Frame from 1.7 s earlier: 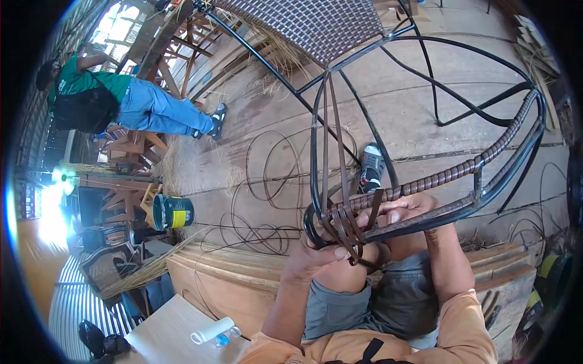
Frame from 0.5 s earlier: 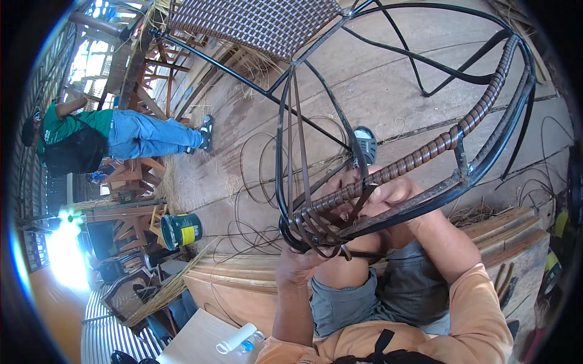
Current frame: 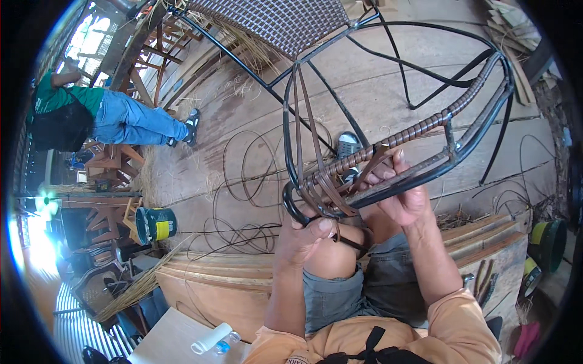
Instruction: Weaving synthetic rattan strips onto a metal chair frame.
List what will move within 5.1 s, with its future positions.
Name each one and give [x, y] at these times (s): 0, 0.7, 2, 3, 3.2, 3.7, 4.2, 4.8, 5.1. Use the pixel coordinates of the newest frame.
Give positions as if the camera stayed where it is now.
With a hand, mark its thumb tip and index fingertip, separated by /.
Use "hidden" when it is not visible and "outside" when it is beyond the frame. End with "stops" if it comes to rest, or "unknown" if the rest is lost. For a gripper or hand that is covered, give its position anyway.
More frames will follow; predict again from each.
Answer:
black metal chair frame with woven backrest: [360, 91] [350, 77] [344, 68] [346, 71] [347, 75] [355, 82] [355, 82] [355, 82] [341, 84]
long brown synthetic rattan strip: [332, 214] [342, 190] [353, 178] [336, 196] [333, 206] [341, 232] [329, 246] [353, 258] [347, 217]
left hand: [328, 219]/[333, 195] [324, 201]/[327, 181] [306, 221]/[290, 203] [321, 203]/[322, 193] [313, 207]/[309, 198] [317, 237]/[307, 231] [341, 293]/[348, 281] [376, 302]/[381, 295] [313, 207]/[307, 189]
right hand: [401, 152]/[395, 167] [381, 160]/[376, 158] [357, 163]/[354, 172] [363, 153]/[360, 162] [368, 157]/[360, 163] [367, 219]/[363, 226] [338, 217]/[334, 223] [345, 222]/[335, 230] [358, 226]/[346, 230]

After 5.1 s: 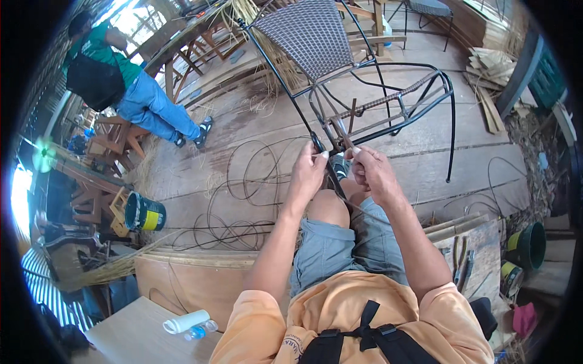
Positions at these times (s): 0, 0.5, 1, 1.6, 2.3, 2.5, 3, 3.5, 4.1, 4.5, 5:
long brown synthetic rattan strip: [348, 146] [350, 151] [350, 155] [349, 161] [347, 160] [344, 163] [342, 163] [347, 164] [352, 167] [355, 170] [361, 165]
left hand: [324, 153]/[320, 145] [335, 144]/[337, 147] [333, 145]/[332, 148] [331, 144]/[332, 148] [332, 145]/[333, 146] [332, 148]/[335, 149] [319, 126]/[312, 118] [340, 123]/[331, 122] [345, 119]/[340, 127] [322, 105]/[329, 107] [333, 131]/[329, 131]
right hand: [354, 151]/[346, 157] [355, 156]/[347, 160] [354, 158]/[346, 162] [353, 164]/[344, 170] [352, 154]/[343, 168] [343, 155]/[341, 159] [341, 154]/[338, 160] [350, 152]/[345, 164] [349, 158]/[345, 160] [347, 156]/[344, 160] [338, 154]/[339, 153]

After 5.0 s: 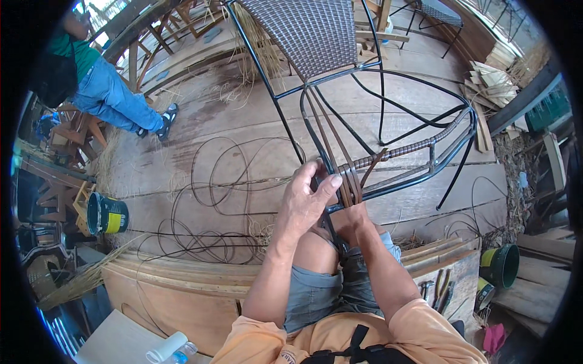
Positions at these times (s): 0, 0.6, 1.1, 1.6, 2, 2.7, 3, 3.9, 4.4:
black metal chair frame with woven backrest: [355, 96] [366, 104] [364, 104] [377, 103] [371, 102] [372, 94] [368, 93] [370, 91] [374, 94]
long brown synthetic rattan strip: [357, 198] [335, 194] [328, 196] [342, 225] [340, 224] [338, 221] [339, 224] [337, 218] [331, 227]
left hand: [342, 177]/[331, 166] [333, 176]/[321, 170] [321, 196]/[328, 192] [345, 208]/[337, 196] [345, 208]/[338, 200] [346, 204]/[343, 193] [343, 202]/[342, 194] [344, 198]/[340, 189] [337, 199]/[337, 190]
right hand: [332, 183]/[331, 180] [338, 172]/[330, 177] [332, 175]/[323, 178] [323, 154]/[327, 149] [328, 132]/[324, 145] [344, 155]/[337, 158] [372, 199]/[370, 196] [349, 142]/[343, 135] [346, 145]/[332, 113]

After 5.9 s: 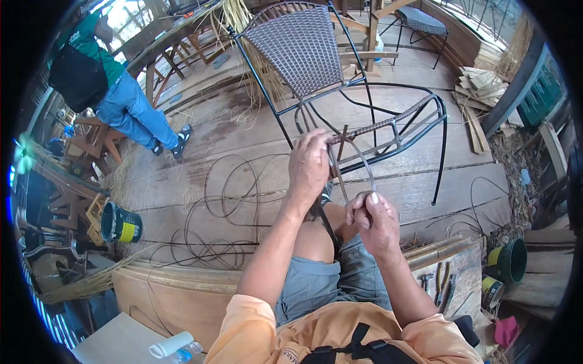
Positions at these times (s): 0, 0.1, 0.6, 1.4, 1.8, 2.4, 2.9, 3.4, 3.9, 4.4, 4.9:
long brown synthetic rattan strip: [370, 177] [373, 176] [367, 183] [374, 167] [362, 127] [372, 108] [369, 134] [358, 149] [339, 197] [371, 210] [379, 209]
left hand: [323, 146]/[329, 139] [320, 144]/[326, 135] [316, 141]/[319, 131] [331, 143]/[327, 141] [331, 144]/[326, 144] [329, 144]/[321, 142] [326, 146]/[323, 138] [326, 150]/[321, 139] [327, 173]/[320, 153] [337, 175]/[347, 172] [336, 171]/[340, 176]
right hand: [375, 194]/[357, 205] [376, 194]/[357, 206] [370, 201]/[359, 215] [383, 172]/[380, 186] [374, 139]/[375, 128] [370, 167]/[367, 153] [351, 164]/[340, 155] [352, 158]/[340, 157] [340, 202]/[337, 204] [361, 233]/[357, 236] [366, 233]/[363, 238]

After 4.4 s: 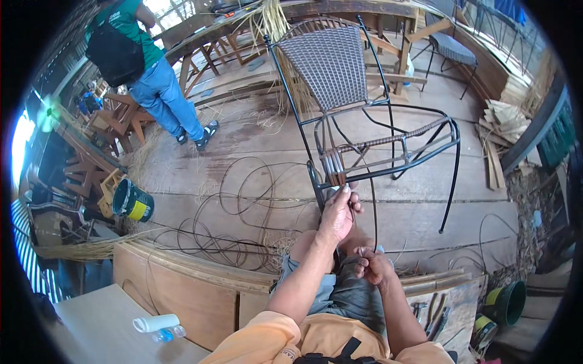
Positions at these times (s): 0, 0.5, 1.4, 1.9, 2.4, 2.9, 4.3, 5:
long brown synthetic rattan strip: [374, 227] [382, 228] [325, 222] [408, 234] [397, 268] [468, 212] [413, 202] [457, 218]
left hand: [346, 188]/[356, 186] [345, 184]/[349, 189] [341, 191]/[349, 192] [342, 190]/[350, 189] [345, 188]/[352, 189] [344, 190]/[352, 190] [349, 191]/[355, 190] [359, 202]/[366, 206]
right hand: [361, 250]/[357, 252] [366, 250]/[363, 255] [459, 224]/[473, 216] [469, 233]/[468, 229] [458, 213]/[466, 198] [515, 258]/[514, 253] [419, 190]/[430, 170] [527, 276]/[531, 270]

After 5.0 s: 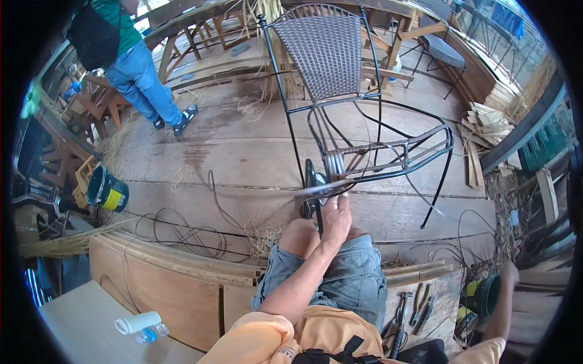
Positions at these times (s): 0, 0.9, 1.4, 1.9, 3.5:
long brown synthetic rattan strip: [442, 214] [464, 199] [493, 259] [407, 230] [468, 246]
left hand: [350, 194]/[356, 198] [345, 191]/[347, 189] [343, 189]/[348, 186] [344, 190]/[347, 183] [346, 193]/[352, 189]
right hand: [508, 272]/[511, 267] [503, 227]/[504, 231] [511, 305]/[510, 306] [451, 217]/[460, 203] [485, 279]/[488, 277]

